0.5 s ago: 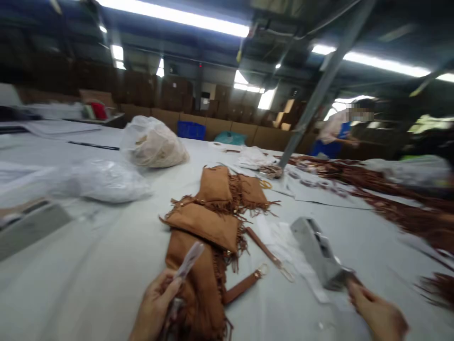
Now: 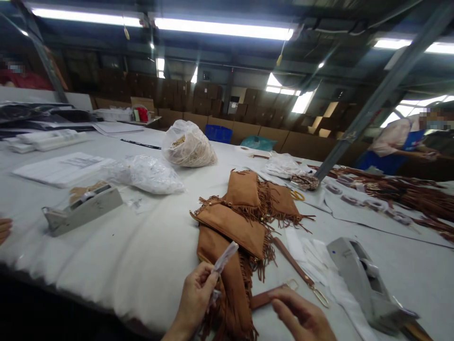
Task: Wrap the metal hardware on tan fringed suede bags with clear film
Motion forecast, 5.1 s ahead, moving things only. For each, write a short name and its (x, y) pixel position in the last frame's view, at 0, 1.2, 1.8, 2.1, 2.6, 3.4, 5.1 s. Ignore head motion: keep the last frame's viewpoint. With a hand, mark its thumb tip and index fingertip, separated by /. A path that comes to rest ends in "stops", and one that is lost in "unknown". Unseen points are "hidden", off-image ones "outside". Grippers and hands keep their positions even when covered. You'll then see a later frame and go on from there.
tan fringed suede bag: (226, 282) (216, 267) (219, 271) (218, 272) (209, 267) (212, 261) outside
clear film sleeve: (225, 258) (220, 256) (206, 251) (199, 250) (209, 254) (203, 248) hidden
left hand: (218, 269)/(218, 278) (206, 266)/(209, 275) (202, 266)/(207, 273) (197, 263)/(205, 266) (204, 269)/(207, 281) (201, 289)/(206, 265) (197, 213)/(193, 215)
right hand: (260, 298)/(256, 301) (209, 269)/(212, 277) (208, 269)/(205, 275) (222, 254)/(221, 247) (203, 266)/(204, 262) (202, 256)/(207, 259) (286, 302)/(278, 295)

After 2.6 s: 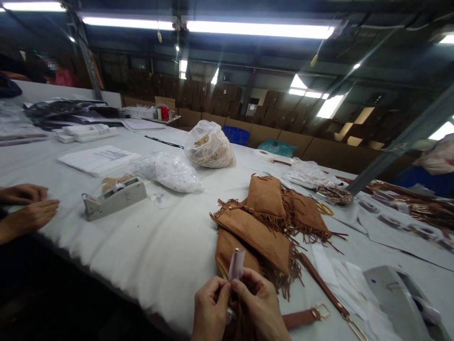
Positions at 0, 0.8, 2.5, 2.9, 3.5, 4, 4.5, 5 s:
tan fringed suede bag: (236, 279) (240, 274) (55, 185) stops
tan fringed suede bag: (255, 237) (255, 237) (255, 237) (255, 243) (234, 284) (235, 279) (235, 279) (230, 280)
brown wrist strap with gold clasp: (303, 317) (303, 317) (296, 314) (325, 313) (257, 310) (241, 286) (235, 274) (240, 261)
clear film sleeve: (236, 265) (228, 257) hidden hidden hidden hidden hidden hidden
left hand: (231, 281)/(232, 294) (226, 302)/(232, 276) (218, 217)/(213, 219) (250, 242)/(244, 242) (234, 234)/(234, 232) (239, 274)/(240, 269) (222, 254)/(223, 262) (196, 266)/(201, 271)
right hand: (233, 279)/(232, 274) (228, 266)/(231, 270) (318, 334)/(308, 324) (320, 318)/(318, 306) (268, 301)/(256, 278) (241, 292)/(240, 310) (227, 270)/(223, 272) (239, 253)/(235, 256)

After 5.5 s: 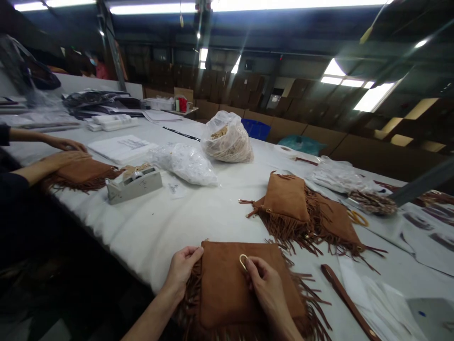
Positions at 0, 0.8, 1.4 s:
tan fringed suede bag: (245, 289) (242, 268) (239, 264)
brown wrist strap with gold clasp: (248, 270) (239, 267) (236, 258)
right hand: (246, 256)/(243, 264) (209, 238)/(204, 235) (208, 242)/(202, 236)

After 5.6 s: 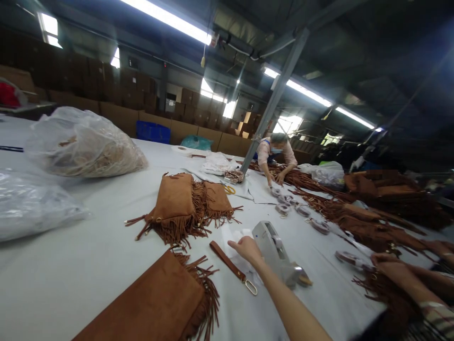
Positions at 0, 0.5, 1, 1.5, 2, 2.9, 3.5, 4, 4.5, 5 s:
brown wrist strap with gold clasp: hidden hidden (96, 314) (99, 323) (107, 329) (114, 323) (113, 312) (107, 313) (102, 313) (96, 313)
clear film sleeve: hidden (238, 242) (173, 279) (152, 301) (155, 293) (147, 296) (143, 286) (142, 288) (141, 290) (124, 280)
right hand: (232, 243)/(237, 248) (235, 242)/(238, 241) (161, 285)/(163, 299) (136, 304)/(138, 333) (148, 289)/(144, 297) (145, 287)/(139, 304) (143, 289)/(138, 304) unknown

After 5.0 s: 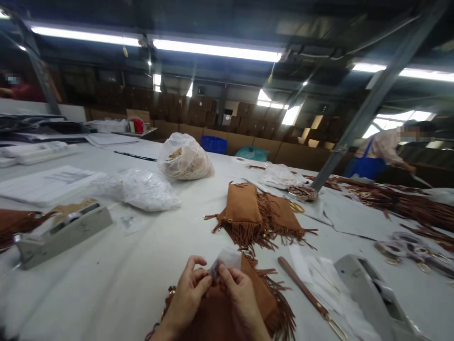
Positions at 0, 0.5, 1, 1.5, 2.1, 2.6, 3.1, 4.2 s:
brown wrist strap with gold clasp: (211, 278) (200, 275) (207, 248) (198, 256) (199, 247) (194, 241) (193, 255) (189, 274)
clear film sleeve: (226, 262) (221, 252) (213, 238) (207, 240) (207, 231) (199, 228) (196, 248) (190, 262)
left hand: (212, 271)/(205, 264) (193, 281)/(194, 289) (195, 262)/(197, 273) (179, 283)/(179, 301) (185, 270)/(190, 282) (182, 273)/(188, 278) (180, 282)/(181, 269) (179, 284)/(187, 291)
right hand: (220, 266)/(217, 278) (212, 253)/(209, 259) (200, 260)/(200, 274) (194, 261)/(193, 275) (187, 269)/(190, 287) (185, 268)/(184, 280) (181, 279)/(180, 289) (195, 300)/(188, 295)

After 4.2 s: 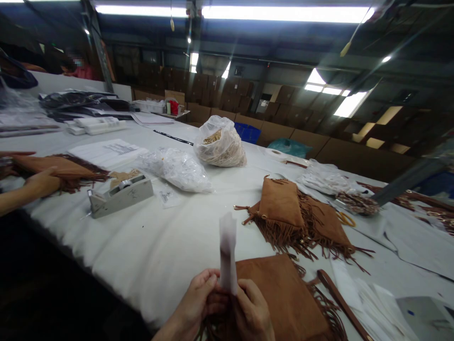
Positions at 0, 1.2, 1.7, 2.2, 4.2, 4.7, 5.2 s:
brown wrist strap with gold clasp: (226, 265) hidden hidden hidden hidden (212, 319) (210, 318)
clear film sleeve: (228, 254) hidden hidden (206, 320) hidden (213, 316) (212, 312)

